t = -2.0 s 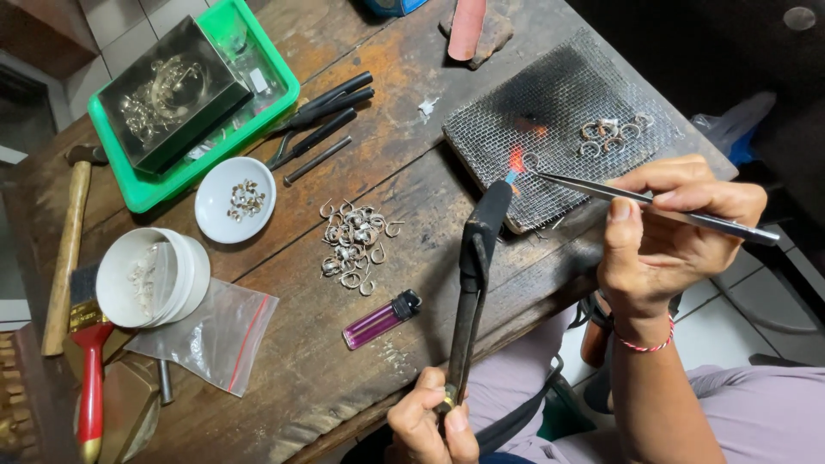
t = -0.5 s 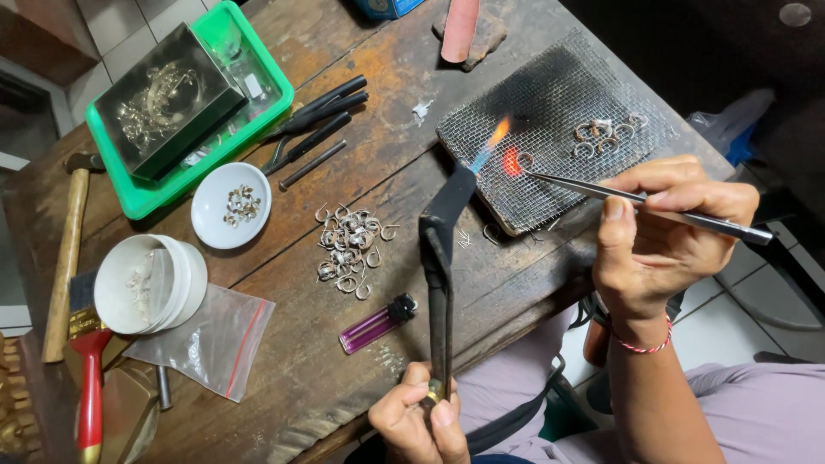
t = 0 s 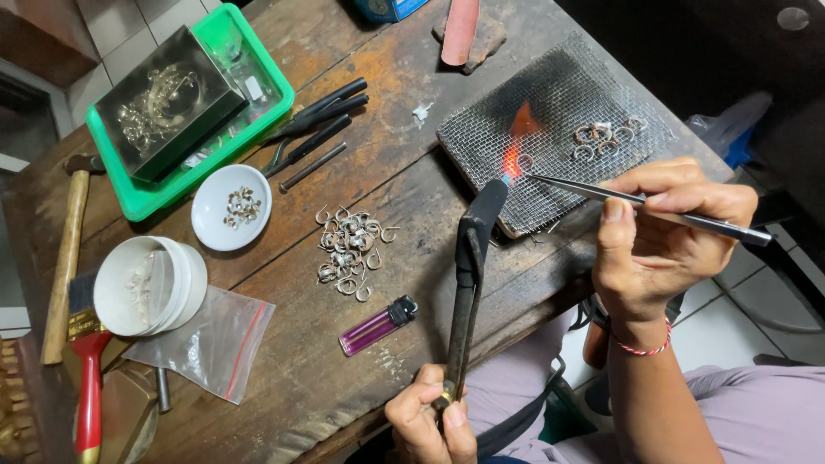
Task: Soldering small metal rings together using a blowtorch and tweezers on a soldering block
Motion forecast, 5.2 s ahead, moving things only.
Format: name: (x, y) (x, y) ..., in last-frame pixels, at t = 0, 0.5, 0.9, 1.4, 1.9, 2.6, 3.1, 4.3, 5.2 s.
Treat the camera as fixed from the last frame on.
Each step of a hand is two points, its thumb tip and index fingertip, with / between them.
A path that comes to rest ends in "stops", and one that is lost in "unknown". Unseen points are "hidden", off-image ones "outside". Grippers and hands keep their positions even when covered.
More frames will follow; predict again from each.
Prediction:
black blowtorch: (468, 286) (456, 290) (435, 296) (427, 293) (443, 295) (439, 302) (438, 294) (460, 302) (458, 302)
steel tweezers: (650, 208) (652, 209) (649, 200) (615, 199) (645, 215) (649, 194) (648, 199) (642, 203) (642, 205)
small silver ring: (523, 164) (523, 164) (523, 164) (501, 170) (513, 172) (514, 175) (513, 168) stops
left hand: (454, 407)/(439, 390) (447, 414)/(430, 397) (436, 418)/(414, 401) (431, 415)/(409, 399) (437, 419)/(418, 404) (434, 424)/(414, 408) (435, 419)/(415, 405) (443, 426)/(427, 409) (443, 424)/(428, 410)
right hand: (620, 191)/(666, 204) (623, 196)/(672, 206) (620, 186)/(666, 192) (585, 187)/(624, 194) (616, 201)/(653, 211) (617, 191)/(667, 185) (610, 196)/(661, 195) stops

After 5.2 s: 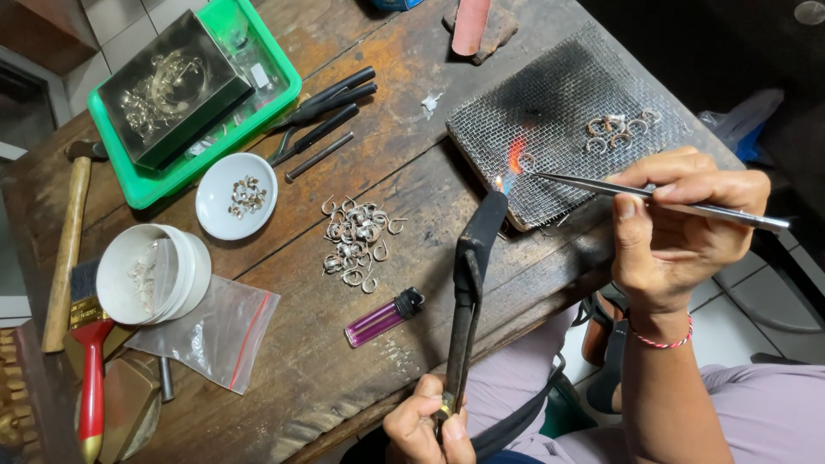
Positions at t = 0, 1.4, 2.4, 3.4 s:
black blowtorch: (467, 296) (472, 294) (473, 294) (437, 283)
steel tweezers: (659, 200) (660, 199) (661, 200) (563, 283)
left hand: (450, 418)/(435, 404) (456, 416)/(438, 399) (456, 415)/(440, 402) (442, 408)/(419, 390)
right hand: (628, 190)/(674, 194) (628, 191)/(674, 195) (630, 192)/(675, 196) (539, 280)/(564, 287)

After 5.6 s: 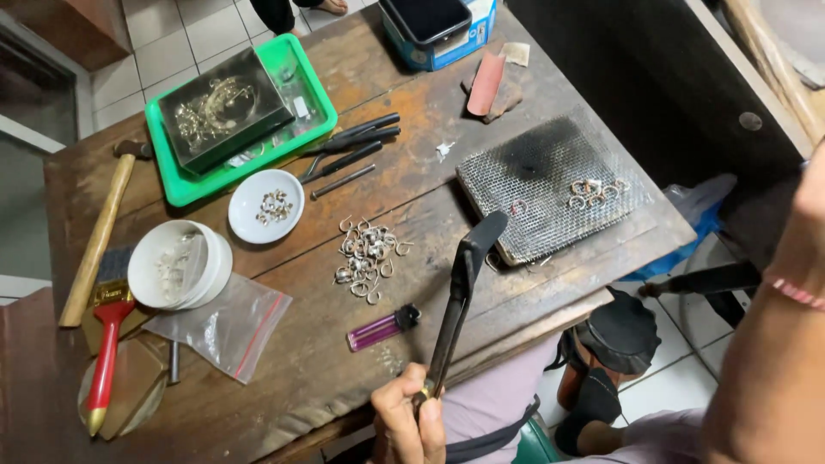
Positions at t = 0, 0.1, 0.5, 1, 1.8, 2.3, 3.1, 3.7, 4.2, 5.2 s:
black blowtorch: (458, 299) (462, 307) (463, 319) (455, 311) (444, 305) (438, 305) (447, 306) (452, 302) (456, 302) (475, 311)
steel tweezers: hidden (803, 134) (637, 320) (566, 321) (587, 266) (704, 257) (558, 330) (610, 338) (603, 268) (664, 262)
small silver ring: (518, 208) (518, 208) (518, 208) (519, 209) (521, 211) (619, 195) hidden hidden hidden hidden
small silver ring: (492, 262) (492, 262) (492, 262) (492, 262) (492, 262) (492, 262) (492, 262) (516, 264) (524, 213) hidden
left hand: (426, 403)/(418, 386) (425, 414)/(419, 393) (435, 432)/(418, 407) (425, 419)/(415, 405) (422, 420)/(409, 402) (422, 414)/(406, 397) (427, 419)/(411, 401) (429, 419)/(414, 398) (431, 416)/(419, 398) (435, 426)/(418, 395)

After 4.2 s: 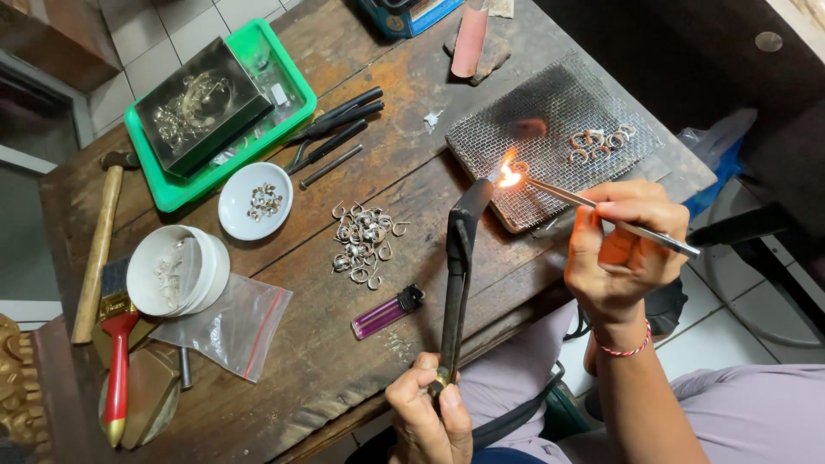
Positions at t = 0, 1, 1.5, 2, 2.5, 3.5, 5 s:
black blowtorch: (459, 273) (477, 279) (464, 248) (461, 248) (439, 245) (455, 269) (452, 273)
steel tweezers: (611, 217) (678, 202) (680, 203) (648, 215) (647, 217) (616, 235) (605, 215)
left hand: (444, 391)/(431, 374) (448, 400)/(428, 371) (402, 365)/(386, 329) (394, 362)/(381, 328) (383, 361)/(373, 324) (390, 383)/(379, 348) (387, 384)/(373, 352)
right hand: (587, 206)/(607, 213) (660, 193)/(694, 200) (667, 198)/(694, 201) (634, 211)/(655, 206) (633, 212)/(657, 210) (598, 222)/(621, 232) (587, 202)/(611, 211)

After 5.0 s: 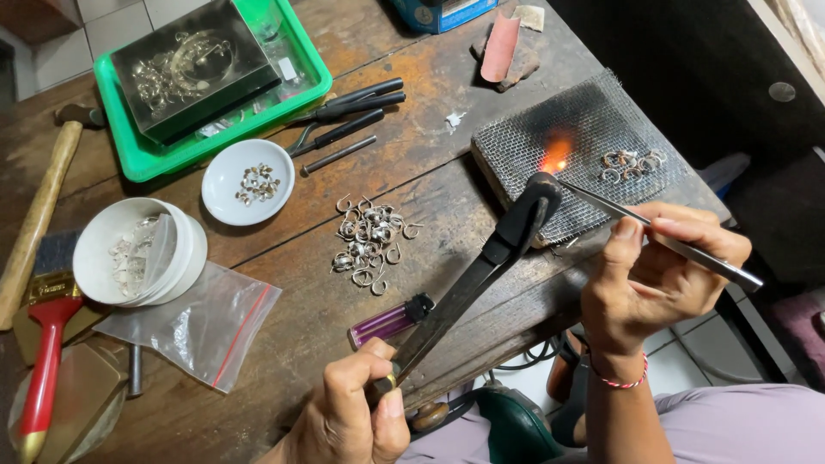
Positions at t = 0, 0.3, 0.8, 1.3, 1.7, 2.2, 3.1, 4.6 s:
black blowtorch: (473, 281) (476, 278) (477, 286) (464, 285) (471, 289) (471, 285) (423, 271) (465, 293)
steel tweezers: (657, 233) (666, 227) (694, 235) (668, 240) (666, 238) (665, 237) (679, 246) (666, 249)
left hand: (391, 402)/(377, 364) (392, 397)/(381, 359) (379, 399)/(368, 359) (367, 401)/(354, 361) (365, 400)/(353, 368) (366, 398)/(358, 371) (333, 409)/(312, 396) (368, 415)/(352, 371)
right hand: (639, 218)/(664, 230) (636, 207)/(661, 223) (679, 225)/(710, 234) (644, 227)/(679, 240) (641, 226)/(674, 235) (635, 224)/(669, 235) (659, 234)/(689, 246) (643, 236)/(677, 249)

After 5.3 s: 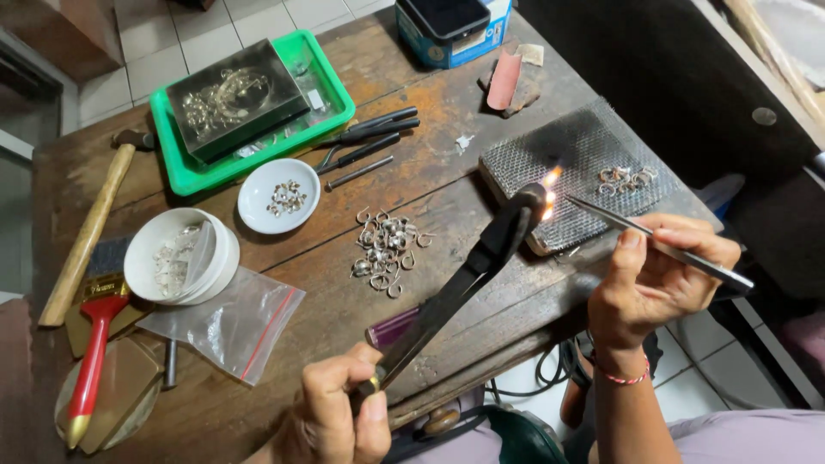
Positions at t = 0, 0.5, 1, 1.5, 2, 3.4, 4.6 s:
black blowtorch: (458, 287) (457, 285) (409, 248) (453, 281) (474, 292) (445, 274) (456, 286)
left hand: (378, 404)/(362, 366) (380, 403)/(367, 355) (353, 382)/(338, 349) (379, 397)/(366, 359) (390, 404)/(377, 361) (373, 393)/(357, 355) (379, 391)/(362, 359)
right hand: (641, 229)/(666, 238) (656, 239)/(680, 248) (660, 231)/(679, 243) (641, 239)/(684, 249) (646, 231)/(688, 247) (628, 235)/(668, 246) (628, 232)/(666, 244)

